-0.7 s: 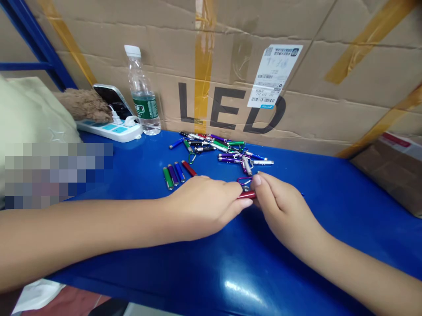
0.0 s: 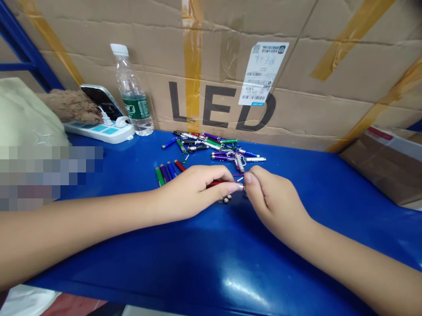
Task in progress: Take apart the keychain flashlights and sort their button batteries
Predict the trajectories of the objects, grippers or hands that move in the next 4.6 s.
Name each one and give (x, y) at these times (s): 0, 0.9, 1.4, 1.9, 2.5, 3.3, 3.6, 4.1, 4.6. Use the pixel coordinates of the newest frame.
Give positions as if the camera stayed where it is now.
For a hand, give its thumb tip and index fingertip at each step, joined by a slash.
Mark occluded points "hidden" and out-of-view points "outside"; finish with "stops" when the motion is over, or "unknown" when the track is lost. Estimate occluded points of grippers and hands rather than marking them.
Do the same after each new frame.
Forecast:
red keychain flashlight: (221, 183) (225, 197) (212, 186) (203, 163) (193, 162) (190, 159) (194, 158) stops
small flashlight end cap: (243, 187) (247, 197) (253, 189) hidden hidden hidden hidden hidden hidden
left hand: (240, 186)/(232, 195) (237, 188)/(230, 216) (210, 186)/(209, 180) (202, 166)/(203, 163) (191, 163)/(197, 164) (191, 155)/(194, 160) stops
right hand: (245, 175)/(254, 193) (245, 187)/(253, 200) (254, 187)/(268, 196) (241, 202)/(268, 203) (253, 226)/(284, 223) (329, 175)/(283, 273) (325, 171)/(281, 270) (360, 198)/(297, 288) outside/(331, 296)

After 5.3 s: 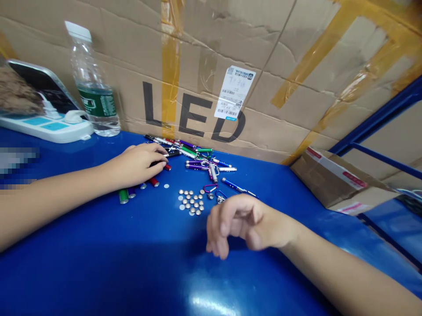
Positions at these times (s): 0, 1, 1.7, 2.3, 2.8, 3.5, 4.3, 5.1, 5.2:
red keychain flashlight: (167, 166) (153, 162) stops
black keychain flashlight: hidden (173, 146) (177, 120) (207, 153) (207, 162) (202, 168) (202, 175) (209, 184) (202, 202)
black carabiner clip: hidden hidden hidden hidden (214, 187) (216, 184) (223, 182) (227, 181) (229, 176)
left hand: (165, 162)/(167, 165) (173, 153)/(171, 149) (178, 127)/(180, 119) (213, 161)/(209, 158) (219, 163)/(213, 161) (217, 167)/(206, 164) (211, 175)/(216, 176) (216, 192)/(219, 186) (220, 211)/(223, 204)
right hand: (260, 238)/(228, 241) (217, 253)/(213, 246) (212, 253)/(215, 243) (203, 223)/(208, 220) (210, 197)/(217, 215) (214, 190)/(209, 186) (215, 185)/(220, 196) (223, 187)/(225, 192) (228, 180)/(230, 190)

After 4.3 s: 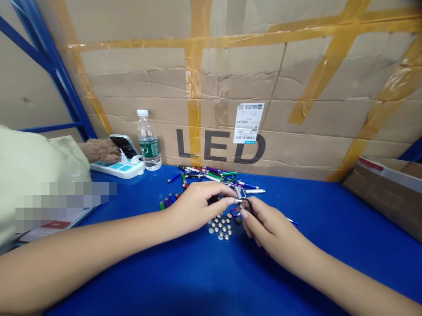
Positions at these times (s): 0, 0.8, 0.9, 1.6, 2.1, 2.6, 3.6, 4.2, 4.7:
black keychain flashlight: (226, 199) (235, 207) (228, 224) (230, 214) (240, 220) (218, 205) (211, 217) (188, 192) (184, 183)
black carabiner clip: (246, 205) (252, 204) (253, 199) hidden hidden hidden hidden hidden hidden
small flashlight end cap: hidden hidden hidden hidden (246, 215) (242, 209) (233, 226) (239, 234) (243, 241)
left hand: (233, 199)/(239, 199) (240, 215)/(243, 209) (245, 234)/(248, 227) (236, 213)/(242, 208) (233, 230)/(241, 226) (240, 205)/(242, 202) (224, 222)/(226, 227) (195, 192)/(201, 195) (191, 185)/(193, 184)
right hand: (239, 208)/(246, 220) (250, 210)/(253, 216) (252, 203)/(256, 214) (247, 194)/(254, 225) (243, 208)/(252, 229) (243, 201)/(252, 221) (239, 226)/(243, 234) (247, 228)/(255, 237) (243, 215)/(254, 226)

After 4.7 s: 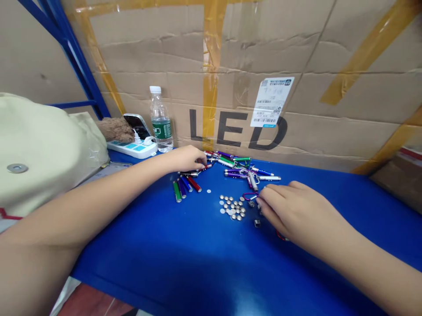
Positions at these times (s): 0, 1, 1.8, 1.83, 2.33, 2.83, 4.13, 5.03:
black keychain flashlight: (199, 162) (187, 170) stops
green keychain flashlight: hidden (193, 167) (253, 180) (253, 179) (246, 184) (240, 190) (247, 194) (242, 188)
green carabiner clip: hidden hidden (259, 192) (258, 191) (271, 191) (264, 193) (289, 232) (289, 232)
left hand: (203, 167)/(205, 167) (187, 165)/(192, 165) (247, 180)/(242, 176) (246, 178)/(241, 175) (255, 192)/(260, 181) (253, 194)/(255, 195) (256, 204)/(258, 195) (263, 189)/(252, 199)
right hand: (259, 198)/(269, 209) (258, 199)/(270, 214) (262, 191)/(254, 193) (262, 190)/(254, 192) (257, 192)/(254, 212) (260, 200)/(268, 207) (270, 189)/(279, 219) (263, 190)/(274, 210)

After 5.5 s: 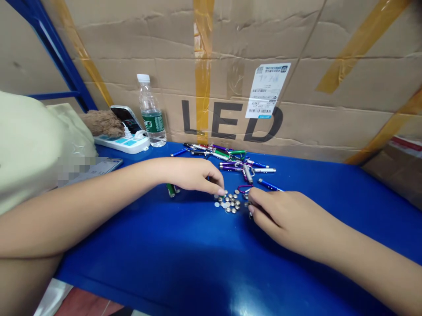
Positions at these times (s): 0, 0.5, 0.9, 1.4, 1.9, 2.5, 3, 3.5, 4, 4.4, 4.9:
green keychain flashlight: (214, 183) (195, 172) (184, 173) (184, 167) stops
black keychain flashlight: hidden hidden hidden (203, 152) (255, 169) (248, 164) (257, 181) (266, 207) (246, 179) (258, 186) (243, 178)
black carabiner clip: hidden hidden hidden (209, 158) (269, 176) (268, 177) (269, 173) (289, 150) hidden hidden hidden
left hand: (225, 194)/(221, 199) (202, 178)/(204, 181) (194, 168)/(195, 173) (204, 155)/(203, 155) (249, 173)/(261, 165) (244, 163)/(254, 162) (254, 202)/(254, 198) (264, 222)/(267, 219) (251, 188)/(252, 181) (244, 189)/(258, 189) (253, 179)/(250, 185)
right hand: (251, 205)/(257, 215) (264, 208)/(269, 216) (259, 203)/(270, 209) (253, 196)/(263, 202) (255, 181)/(253, 185) (265, 182)/(273, 204) (266, 176)/(274, 196) (286, 153)/(296, 186) (268, 171)/(277, 203) (256, 174)/(279, 204) (262, 174)/(270, 194)

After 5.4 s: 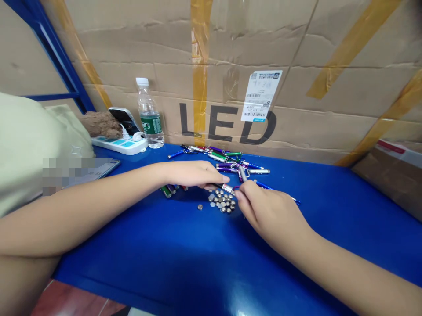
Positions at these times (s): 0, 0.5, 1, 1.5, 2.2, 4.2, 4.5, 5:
black keychain flashlight: (224, 187) (199, 173) (182, 169) stops
blue keychain flashlight with clip: (175, 154) (178, 150) (180, 147) (182, 145) (229, 171) (237, 171) (239, 173) (243, 180)
small flashlight end cap: (236, 190) (260, 206) hidden hidden hidden hidden hidden hidden
left hand: (234, 183)/(204, 189) (211, 179)/(196, 180) (184, 162)/(185, 166) (182, 149)/(182, 147) (235, 177)/(244, 173) (237, 179)/(251, 170) (238, 181)/(251, 169) (247, 194)/(255, 176)
right hand: (236, 192)/(242, 201) (259, 208)/(270, 218) (259, 207)/(268, 216) (254, 198)/(261, 203) (238, 191)/(242, 196) (256, 174)/(269, 201) (258, 176)/(268, 200) (256, 175)/(265, 195)

